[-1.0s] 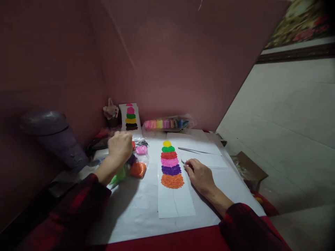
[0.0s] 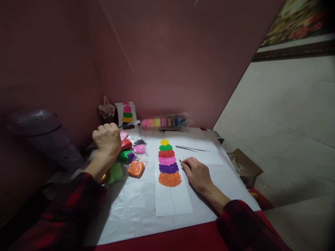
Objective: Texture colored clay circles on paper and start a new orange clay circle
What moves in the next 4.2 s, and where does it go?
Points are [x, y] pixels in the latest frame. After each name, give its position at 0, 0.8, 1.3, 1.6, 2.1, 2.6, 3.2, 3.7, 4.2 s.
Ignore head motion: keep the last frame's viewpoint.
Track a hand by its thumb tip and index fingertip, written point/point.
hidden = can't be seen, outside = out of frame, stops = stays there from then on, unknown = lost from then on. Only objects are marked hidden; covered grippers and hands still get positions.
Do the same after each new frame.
black gel pen: [126, 125] [188, 176] [181, 166] [191, 157] [199, 158] [195, 160] stops
clear pen cap: [136, 122] [153, 146] [169, 166] [148, 141] [170, 164] [177, 179] [179, 177] [180, 177] [183, 177]
left hand: [113, 130]/[115, 129] [173, 158]/[184, 152] [164, 168]/[160, 175] [149, 142]/[146, 148] [174, 164]/[167, 172] [187, 178]/[178, 185] [187, 174]/[180, 184] [186, 175]/[183, 181] [187, 177]/[186, 183]
right hand: [184, 162]/[183, 166] [183, 166]/[185, 183] [183, 164]/[188, 169] [191, 159]/[185, 155] [197, 158]/[189, 150] [188, 164]/[187, 159] [185, 166]/[184, 160] [188, 166]/[185, 151] [187, 169]/[180, 158]

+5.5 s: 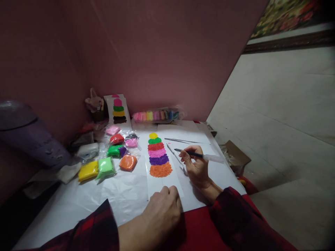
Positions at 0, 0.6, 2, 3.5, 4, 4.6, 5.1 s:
black gel pen: [191, 153] [189, 152] [181, 158] stops
clear pen cap: [214, 158] [206, 158] [196, 148] [193, 150] stops
paper strip with six colored clay circles: [161, 168] [160, 163] stops
left hand: [173, 205]/[175, 204] [173, 194]/[174, 191] [189, 205]/[178, 184] [187, 205]/[179, 183] stops
right hand: [182, 151]/[185, 152] [180, 148]/[177, 148] [168, 159]/[173, 163] [167, 160]/[171, 165] stops

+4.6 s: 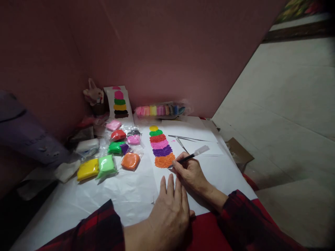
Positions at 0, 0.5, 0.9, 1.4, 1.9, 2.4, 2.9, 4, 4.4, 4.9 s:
black gel pen: [187, 158] [187, 158] [187, 158] [187, 158] [187, 158] [187, 159] [186, 159] [186, 159] [191, 154] [195, 154]
clear pen cap: [202, 150] [202, 150] [201, 150] [201, 150] [201, 150] [201, 149] [201, 150] [201, 150] [208, 147] [214, 153]
left hand: [194, 208]/[185, 184] [194, 207]/[185, 184] [194, 208]/[185, 185] [194, 207]/[185, 184] [194, 207]/[185, 184] [194, 208]/[185, 185] [194, 208]/[185, 185] [194, 207]/[185, 184] [194, 208]/[184, 186] [187, 198]/[187, 183]
right hand: [173, 160]/[176, 165] [173, 161]/[176, 165] [173, 161]/[177, 165] [173, 162]/[177, 166] [173, 161]/[177, 165] [173, 162]/[177, 166] [173, 162]/[177, 166] [172, 162]/[177, 166] [177, 154]/[180, 157] [181, 151]/[179, 152]

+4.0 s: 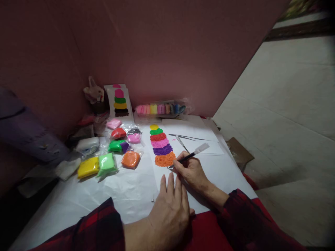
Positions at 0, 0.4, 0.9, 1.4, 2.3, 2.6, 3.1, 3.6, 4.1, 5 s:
black gel pen: [187, 158] [191, 153] [195, 152] [195, 151] [196, 151] [196, 151] [196, 151] [195, 152] [193, 154] [187, 157]
clear pen cap: [202, 149] [209, 146] [215, 152] [215, 151] [217, 151] [217, 151] [217, 151] [215, 148] [211, 146] [202, 148]
left hand: [194, 205]/[185, 183] [194, 207]/[184, 185] [187, 196]/[188, 181] [191, 202]/[187, 182] [191, 201]/[188, 182] [191, 202]/[188, 182] [184, 194]/[188, 179] [182, 190]/[188, 172] [188, 204]/[191, 192] [184, 199]/[184, 188]
right hand: [173, 160]/[178, 165] [178, 153]/[180, 156] [181, 149]/[179, 151] [182, 148]/[180, 150] [185, 147]/[181, 149] [184, 148]/[181, 149] [185, 148]/[181, 149] [184, 149]/[179, 152] [176, 156]/[180, 159] [171, 161]/[177, 165]

